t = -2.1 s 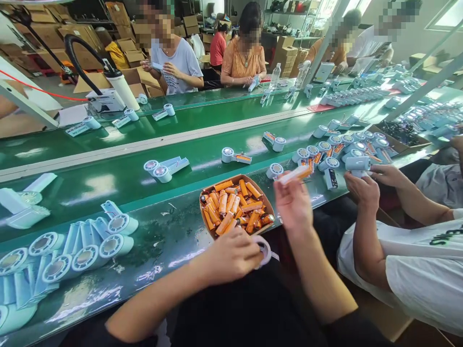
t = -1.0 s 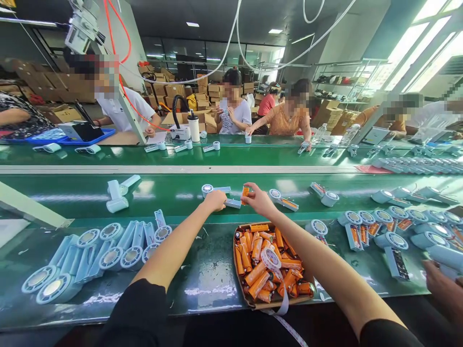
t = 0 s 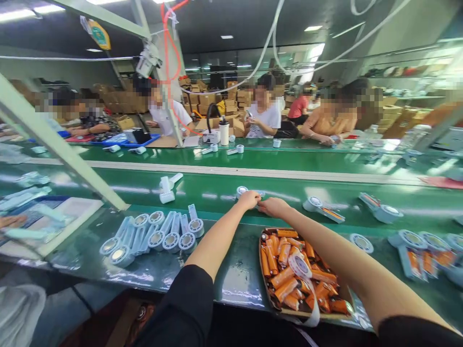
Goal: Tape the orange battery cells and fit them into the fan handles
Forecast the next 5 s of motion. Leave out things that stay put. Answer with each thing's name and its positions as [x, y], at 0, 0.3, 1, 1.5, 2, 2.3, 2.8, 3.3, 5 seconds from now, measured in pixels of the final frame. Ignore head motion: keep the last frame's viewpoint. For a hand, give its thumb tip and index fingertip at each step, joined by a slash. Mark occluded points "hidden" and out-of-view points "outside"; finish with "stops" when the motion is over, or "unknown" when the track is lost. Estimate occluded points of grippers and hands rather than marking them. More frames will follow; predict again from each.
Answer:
small white tape roll: [300, 266] [300, 266] [300, 266] [300, 266] [300, 266] [306, 263] [287, 274] [280, 261] hidden
light blue fan housing: [258, 203] [263, 206] [268, 206] [275, 209] [278, 205] [324, 206] stops
orange battery cell: hidden hidden hidden hidden hidden hidden hidden [316, 255] [307, 292]
left hand: [262, 203]/[259, 200] [264, 203]/[260, 199] [271, 204]/[267, 201] [278, 204]/[274, 202] [284, 214]/[287, 209] [297, 272]/[304, 273] [275, 280]/[292, 283] [265, 263]/[280, 270] unknown
right hand: [260, 210]/[258, 207] [262, 207]/[263, 201] [269, 209]/[266, 208] [281, 210]/[277, 208] [308, 237]/[305, 238] [312, 296]/[311, 302] [326, 285]/[318, 270] [325, 256]/[320, 247] [304, 296]/[295, 280]

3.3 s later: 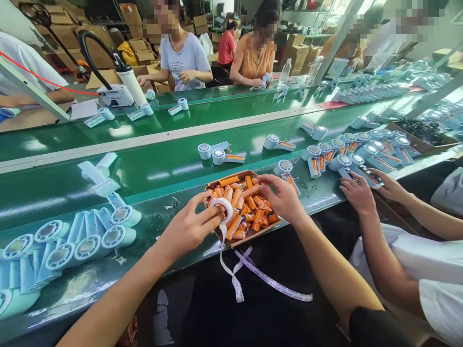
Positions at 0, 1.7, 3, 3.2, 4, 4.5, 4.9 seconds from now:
small white tape roll: [221, 210] hidden [265, 248] [240, 201] stops
orange battery cell: [251, 191] [229, 215] [287, 181] [303, 172] [301, 171] [222, 150] [220, 153]
light blue fan housing: [211, 149] [211, 149] [211, 149] [211, 149] [218, 153] [215, 163] [217, 163]
right hand: [257, 189]/[253, 183] [243, 229]/[236, 220] [287, 190]/[294, 182] [297, 186]/[309, 170] [311, 180]/[317, 170] [226, 154]/[226, 147] [227, 160]/[226, 153]

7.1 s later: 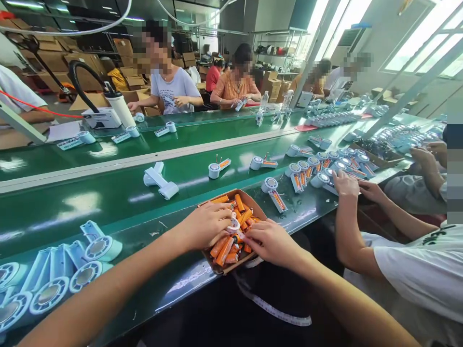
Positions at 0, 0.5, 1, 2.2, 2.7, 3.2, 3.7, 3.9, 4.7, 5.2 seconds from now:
small white tape roll: [231, 225] [210, 236] [221, 241] [244, 259] [223, 224] [227, 225] stops
orange battery cell: hidden hidden hidden [249, 232] [272, 223] [277, 226] [281, 216] [258, 184] [236, 182] [229, 179]
light blue fan housing: [163, 184] [163, 184] [163, 184] [163, 184] [163, 184] [163, 184] [215, 172] [223, 185] stops
left hand: [231, 231]/[230, 226] [202, 248]/[212, 244] [209, 255]/[220, 251] [253, 278]/[244, 280] [221, 232]/[225, 227] [219, 195]/[214, 195] [212, 181]/[214, 179] [215, 189]/[218, 190] [224, 182]/[225, 183] [225, 175]/[227, 177]
right hand: [243, 239]/[248, 244] [246, 246]/[238, 240] [244, 219]/[234, 213] [253, 226]/[251, 216] [274, 220]/[280, 212] [281, 225]/[291, 226] [283, 214]/[290, 206] [260, 185]/[263, 175] [235, 187]/[228, 183] [231, 186]/[228, 187]

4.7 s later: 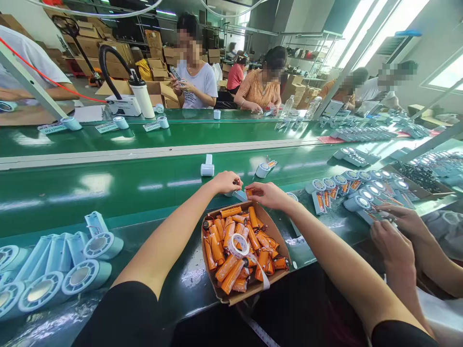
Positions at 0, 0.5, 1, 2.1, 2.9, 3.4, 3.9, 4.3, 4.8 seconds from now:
orange battery cell: [251, 192] [242, 187] [237, 189] [236, 188] [246, 187] [259, 182] [251, 193] [256, 188] [263, 182]
light blue fan housing: [237, 193] [238, 192] [226, 192] [229, 191] [236, 191] [240, 193] [239, 194] [234, 194] [261, 165]
light blue fan housing: [208, 167] [208, 167] [208, 167] [208, 167] [208, 167] [208, 167] [208, 167] [208, 167] [226, 159]
left hand: [237, 188]/[239, 190] [240, 182]/[241, 183] [234, 182]/[236, 183] [234, 184]/[234, 183] [235, 187]/[236, 187] [237, 189]/[238, 190] [238, 189]/[239, 189] [238, 188]/[238, 188] [248, 171]/[244, 165]
right hand: [249, 197]/[242, 191] [244, 194]/[240, 195] [239, 199]/[237, 196] [236, 193]/[236, 192] [242, 191]/[239, 183] [261, 178]/[259, 173] [252, 192]/[245, 190] [241, 200]/[239, 199] [258, 166]/[266, 176]

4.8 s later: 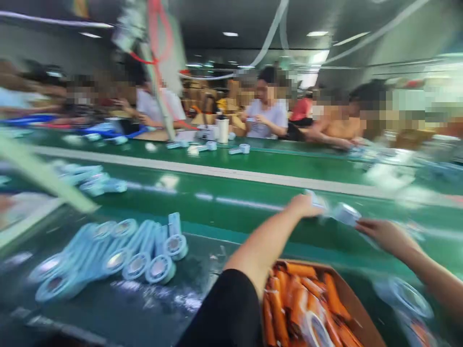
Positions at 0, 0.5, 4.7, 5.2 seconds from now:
orange battery cell: [350, 227] [374, 221] stops
light blue fan housing: [349, 215] [427, 231] stops
light blue fan housing: [315, 202] [247, 222] hidden hidden
left hand: [317, 212]/[310, 203] [242, 236]/[247, 220] unknown

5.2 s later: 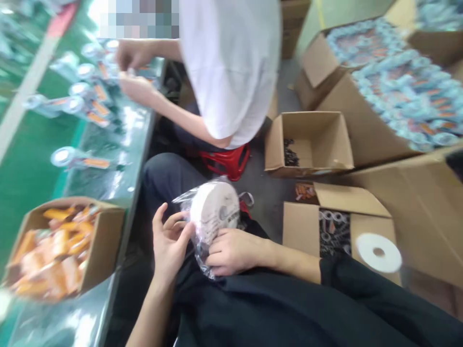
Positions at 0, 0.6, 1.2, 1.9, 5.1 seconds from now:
large white tape rolls: [215, 214] [196, 213] [181, 228] [183, 245] [185, 226]
clear plastic wrapper: [208, 220] [192, 219] [177, 232] [177, 250] hidden
left hand: [188, 224]/[167, 204] [180, 230]/[183, 239] [155, 260]/[173, 263] [149, 258]/[163, 268] [179, 258]/[191, 223]
right hand: [208, 273]/[213, 267] [201, 223]/[190, 215] [189, 208]/[191, 207] [181, 209]/[188, 208] [204, 263]/[197, 223]

